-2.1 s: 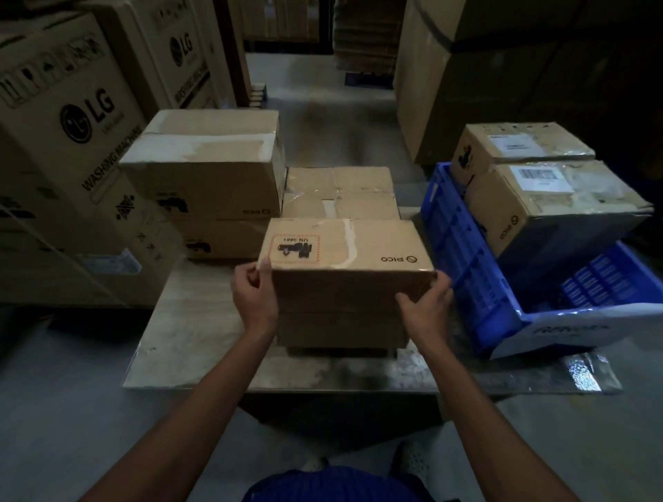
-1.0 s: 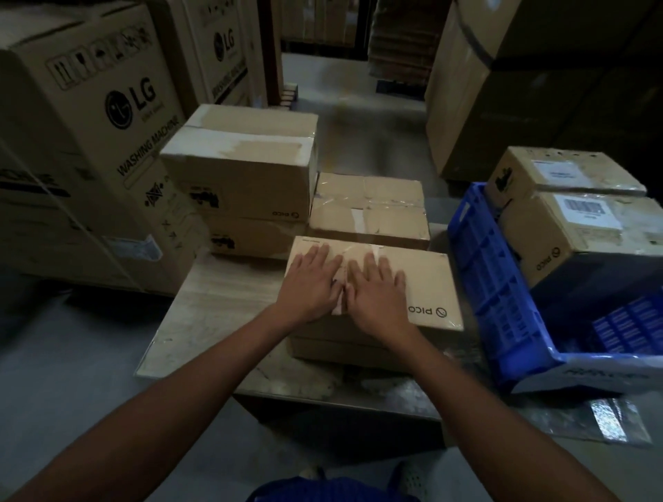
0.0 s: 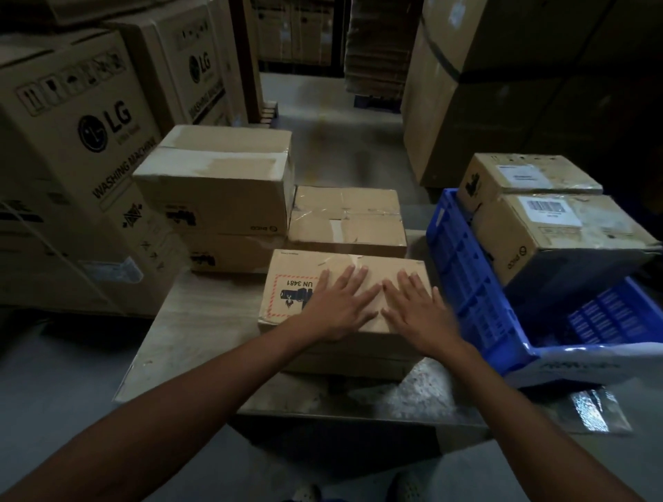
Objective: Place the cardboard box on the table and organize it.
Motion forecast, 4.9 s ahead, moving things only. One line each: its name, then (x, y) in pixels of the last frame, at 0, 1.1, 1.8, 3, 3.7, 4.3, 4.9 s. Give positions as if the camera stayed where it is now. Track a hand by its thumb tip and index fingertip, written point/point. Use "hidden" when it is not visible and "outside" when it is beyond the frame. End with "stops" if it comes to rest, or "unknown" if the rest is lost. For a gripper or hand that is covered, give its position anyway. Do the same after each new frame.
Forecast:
brown PICO cardboard box: (348, 308) (345, 323) (344, 321) (345, 323) (343, 322) (349, 324) (352, 287)
left hand: (375, 310)/(377, 278) (287, 341)/(280, 329) (315, 337)/(303, 308) (361, 300)/(357, 273) (370, 330)/(369, 305) (320, 288)/(296, 271) (278, 234)/(259, 244)
right hand: (385, 307)/(387, 275) (410, 341)/(424, 338) (319, 342)/(333, 311) (359, 301)/(377, 272) (377, 327)/(375, 305) (401, 305)/(404, 293) (424, 269)/(434, 258)

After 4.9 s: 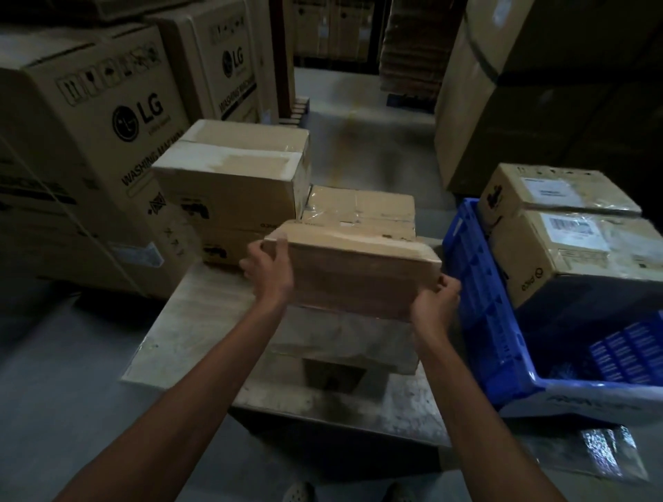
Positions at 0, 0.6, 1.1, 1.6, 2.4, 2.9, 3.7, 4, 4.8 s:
brown PICO cardboard box: (350, 295) (347, 299) (346, 298) (349, 301) (344, 300) (345, 301) (340, 326) (341, 334) (345, 332)
left hand: (280, 235)/(263, 243) (300, 295)/(292, 266) (305, 294)/(302, 272) (312, 269)/(309, 246) (368, 282)/(372, 258) (351, 270)/(340, 237) (282, 280)/(272, 290) (280, 351)/(271, 348) (316, 318)/(312, 288)
right hand: (427, 283)/(439, 272) (368, 311)/(374, 285) (318, 300)/(332, 278) (315, 279)/(335, 254) (373, 282)/(391, 256) (381, 297)/(414, 261) (419, 304)/(426, 316) (402, 361)/(418, 356) (317, 327)/(332, 297)

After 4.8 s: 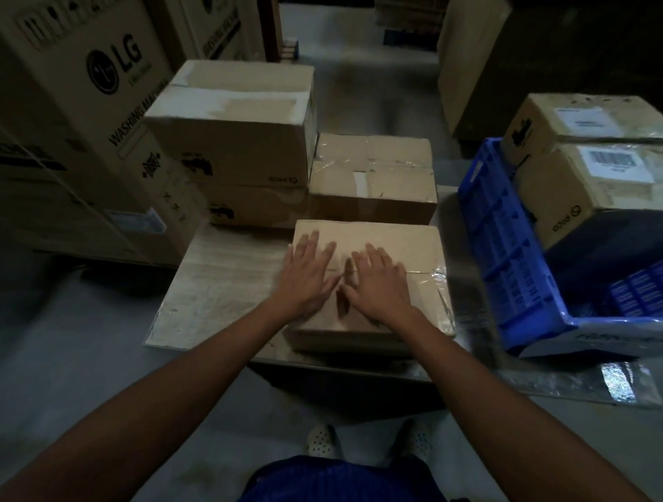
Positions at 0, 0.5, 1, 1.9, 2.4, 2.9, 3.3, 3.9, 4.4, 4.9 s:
brown PICO cardboard box: (370, 284) (366, 283) (380, 273) (369, 249) (374, 245) (375, 247) (375, 251) (384, 255) (389, 304) (384, 311)
left hand: (339, 271)/(331, 242) (364, 277)/(353, 246) (341, 253)/(320, 236) (340, 218)/(343, 221) (367, 253)/(365, 237) (369, 225)/(365, 196) (375, 199)/(370, 174) (330, 194)/(366, 214) (333, 267)/(359, 282) (323, 253)/(332, 266)
right hand: (342, 281)/(354, 250) (384, 279)/(405, 249) (431, 259)/(448, 234) (386, 234)/(416, 202) (388, 257)/(391, 239) (379, 227)/(388, 200) (377, 200)/(387, 173) (440, 196)/(416, 210) (469, 281)/(442, 301) (445, 278)/(429, 285)

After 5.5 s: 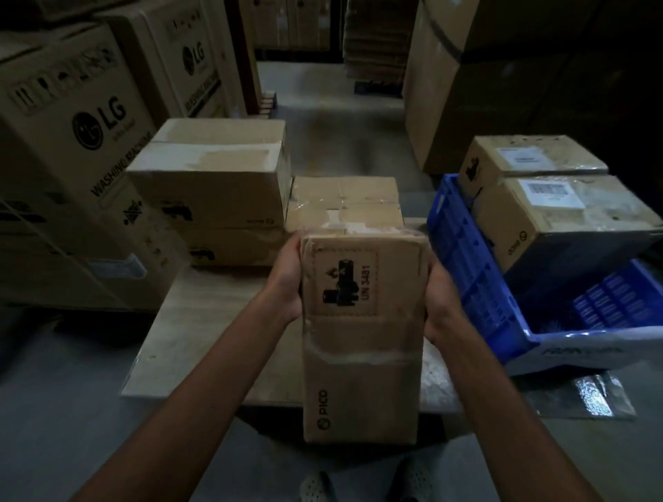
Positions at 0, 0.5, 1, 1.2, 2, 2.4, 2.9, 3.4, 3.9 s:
brown PICO cardboard box: (364, 333) (353, 292) (352, 288) (352, 290) (345, 289) (399, 299) (419, 303) (413, 212) (368, 178)
left hand: (304, 227)/(341, 242) (306, 274)/(313, 262) (342, 296)/(341, 277) (344, 285)/(340, 277) (325, 242)/(321, 228) (368, 229)/(387, 233) (344, 277)/(335, 285) (374, 213)/(350, 186) (337, 193)/(328, 150)
right hand: (423, 246)/(393, 258) (392, 275)/(392, 278) (363, 301)/(363, 285) (357, 296)/(358, 288) (336, 250)/(350, 225) (374, 253)/(400, 230) (488, 271)/(493, 256) (494, 193)/(498, 185) (425, 164)/(437, 161)

